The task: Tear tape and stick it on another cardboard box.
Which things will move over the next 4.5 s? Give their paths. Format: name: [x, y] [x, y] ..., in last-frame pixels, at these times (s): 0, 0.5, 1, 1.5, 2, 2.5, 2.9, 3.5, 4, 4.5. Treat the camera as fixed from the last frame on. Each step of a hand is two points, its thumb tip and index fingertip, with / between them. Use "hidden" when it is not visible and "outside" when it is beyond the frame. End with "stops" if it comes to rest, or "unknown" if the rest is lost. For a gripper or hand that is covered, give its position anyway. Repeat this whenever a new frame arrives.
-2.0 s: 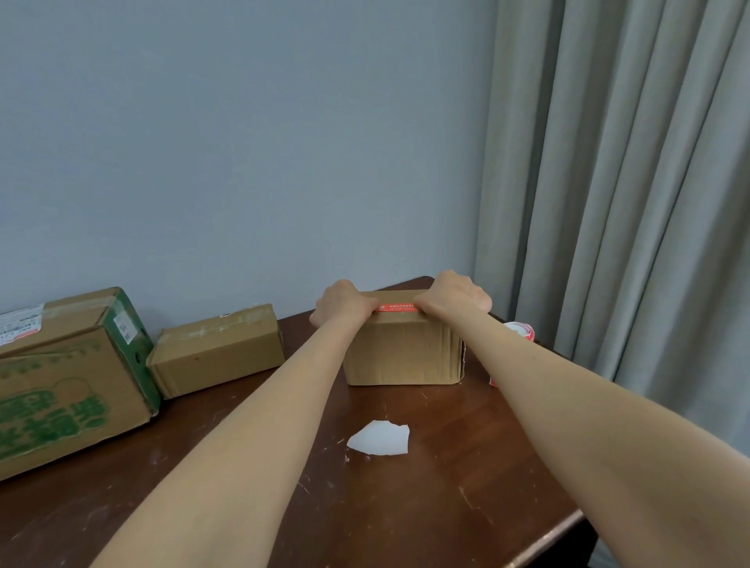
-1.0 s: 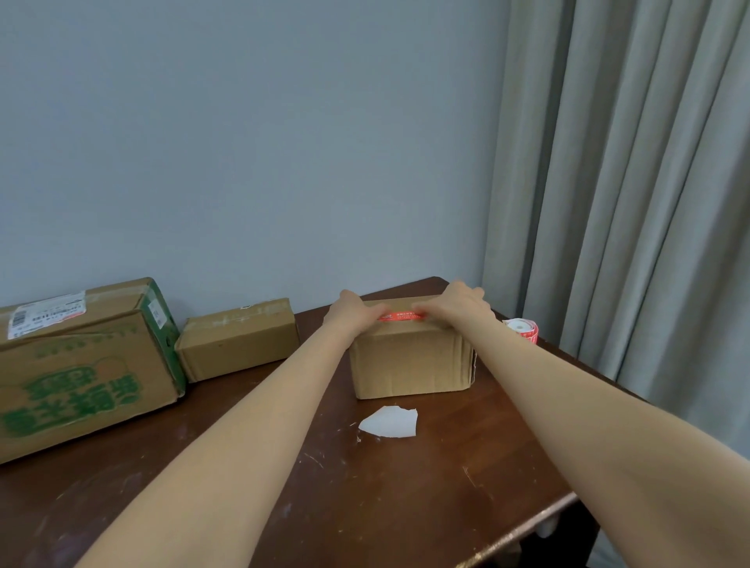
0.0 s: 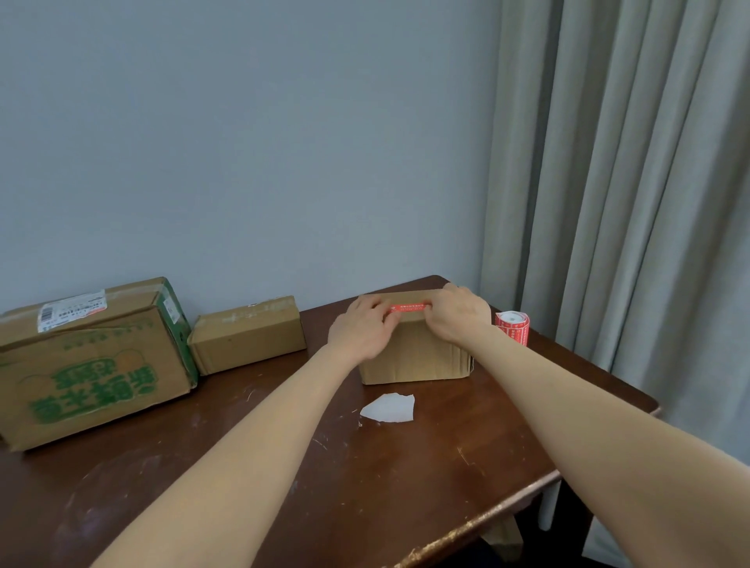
left hand: [396, 308]/[390, 301] [399, 309]/[402, 301] [399, 312]/[384, 303] [405, 323]/[409, 303] [403, 325]/[388, 303] [410, 330]/[396, 300] [401, 323]/[386, 298] [406, 328]/[394, 296] [402, 326]/[401, 294] [401, 330]/[387, 298]
right hand: [431, 299]/[431, 304] [427, 303]/[418, 310] [442, 305]/[441, 315] [429, 303]/[410, 307] [445, 304]/[436, 307] [446, 302]/[437, 312] [454, 302]/[443, 310] [451, 303]/[440, 309] [445, 299]/[427, 304] [451, 302]/[437, 311]

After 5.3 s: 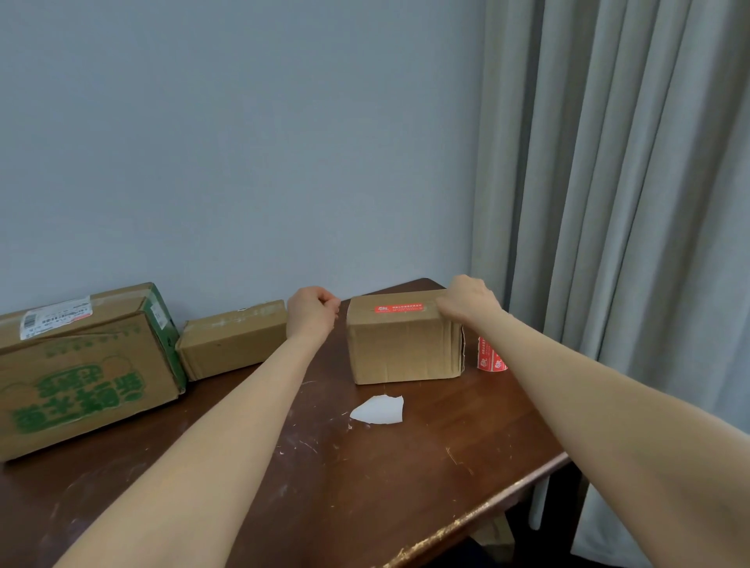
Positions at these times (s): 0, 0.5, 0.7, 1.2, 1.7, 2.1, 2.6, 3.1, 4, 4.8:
small cardboard box with white shipping label: [404, 337] [383, 336] [384, 313] [380, 306] [382, 289] [382, 282] stops
white backing paper scrap: [379, 410] [379, 410] [379, 410] [379, 410] [379, 410] [379, 410] [379, 410] [379, 410] [383, 405] [432, 375]
left hand: [330, 300]/[339, 306] [333, 298]/[325, 317] [331, 280]/[327, 302] [328, 306]/[333, 301] [329, 314]/[333, 296] [346, 300]/[342, 278] [360, 297]/[358, 280] [363, 295]/[348, 295] [369, 413]/[372, 402] [429, 368]/[432, 368]
right hand: [456, 301]/[455, 307] [426, 308]/[436, 313] [431, 295]/[438, 301] [425, 304]/[423, 299] [437, 308]/[429, 289] [429, 285]/[414, 275] [417, 283]/[412, 276] [412, 289]/[419, 285] [380, 416]/[380, 406] [429, 348]/[418, 366]

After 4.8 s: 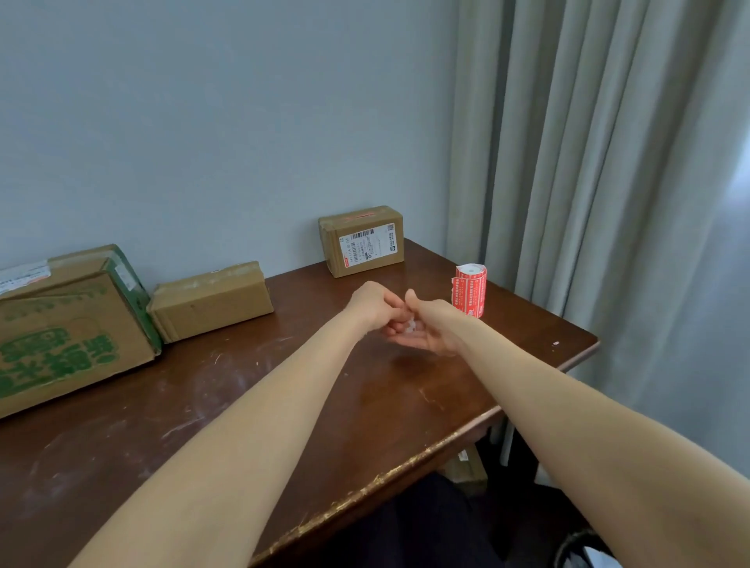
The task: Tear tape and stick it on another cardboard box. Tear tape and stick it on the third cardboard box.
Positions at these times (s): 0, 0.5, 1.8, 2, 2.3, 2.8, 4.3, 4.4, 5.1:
long plain cardboard box: [211, 302] [211, 302] [211, 302] [211, 302] [211, 302] [211, 302] [321, 293] [338, 295] [350, 296]
left hand: [406, 317]/[409, 318] [494, 323]/[492, 315] [630, 457]/[621, 462] [634, 438]/[631, 444] [634, 382]/[643, 387] [460, 281]/[462, 287] [302, 275]/[275, 276] [326, 275]/[295, 275] [426, 271]/[415, 251]
right hand: [405, 299]/[395, 316] [501, 323]/[495, 319] [654, 547]/[658, 549] [641, 506]/[650, 498] [650, 399]/[637, 387] [506, 257]/[494, 247] [352, 269]/[365, 276] [375, 269]/[383, 274] [450, 235]/[463, 229]

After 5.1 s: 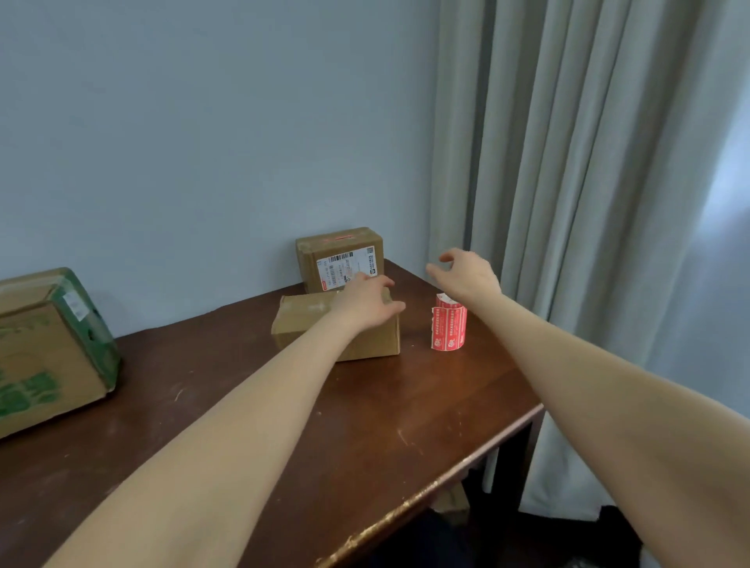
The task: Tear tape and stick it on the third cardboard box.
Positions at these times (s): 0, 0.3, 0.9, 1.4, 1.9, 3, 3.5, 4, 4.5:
left hand: [404, 302]/[393, 279] [405, 321]/[405, 299] [436, 310]/[426, 306] [426, 308]/[416, 303] [441, 306]/[432, 303] [448, 302]/[440, 305] [446, 304]/[441, 308] [445, 302]/[441, 308] [448, 302]/[449, 300]
right hand: [429, 264]/[442, 257] [445, 319]/[445, 275] [451, 318]/[437, 302] [441, 314]/[441, 302] [440, 309]/[439, 305] [445, 306]/[442, 305] [446, 306]/[443, 308] [446, 305]/[445, 308] [444, 304]/[440, 305]

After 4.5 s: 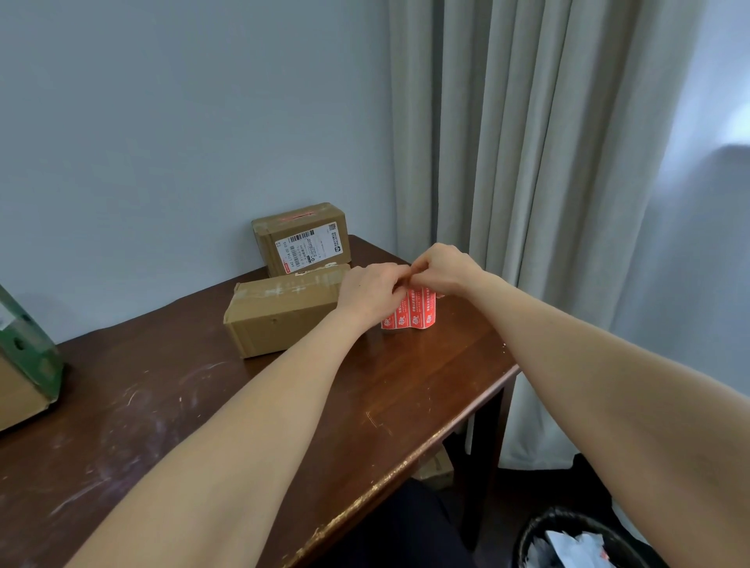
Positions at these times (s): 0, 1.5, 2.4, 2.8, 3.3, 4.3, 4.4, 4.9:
left hand: [411, 275]/[412, 273] [407, 288]/[402, 287] [412, 284]/[404, 282] [414, 298]/[402, 282] [416, 290]/[403, 285] [411, 295]/[404, 282] [411, 295]/[405, 282] [410, 306]/[399, 286]
right hand: [408, 277]/[405, 278] [408, 285]/[407, 282] [408, 287]/[407, 281] [409, 284]/[410, 283] [409, 291]/[407, 279] stops

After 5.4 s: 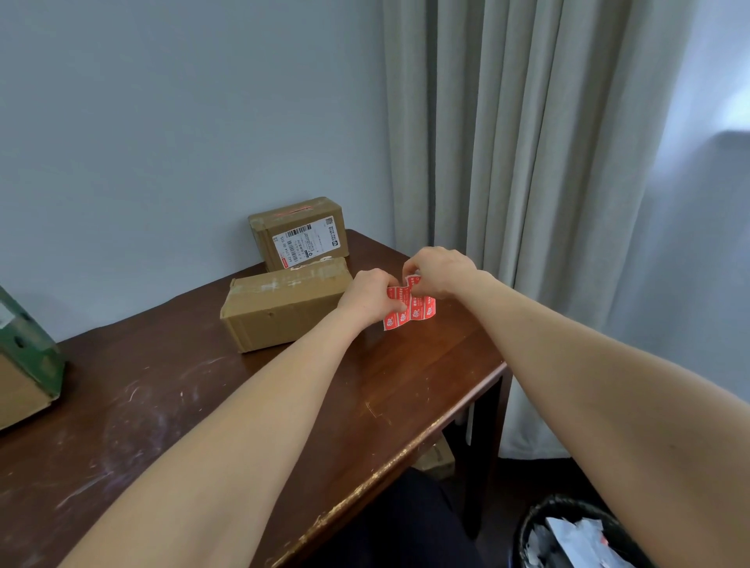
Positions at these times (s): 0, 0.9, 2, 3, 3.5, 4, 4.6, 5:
roll of red sticker tape: [423, 302] [423, 302] [412, 292] stops
piece of red sticker tape: [397, 308] [384, 313] [345, 277] [296, 277] [300, 295] [311, 276] [306, 273] [296, 282]
left hand: [408, 304]/[398, 283] [389, 313]/[384, 294] [349, 277]/[338, 262] [296, 284]/[295, 280] [301, 295]/[297, 302] [274, 278]/[271, 280] [285, 288]/[284, 287] [283, 289]/[282, 287]
right hand: [407, 287]/[404, 276] [412, 285]/[404, 274] [367, 288]/[373, 250] [302, 290]/[306, 293] [295, 278]/[299, 286] [319, 276]/[318, 277] [314, 273]/[317, 273] [290, 277]/[293, 279]

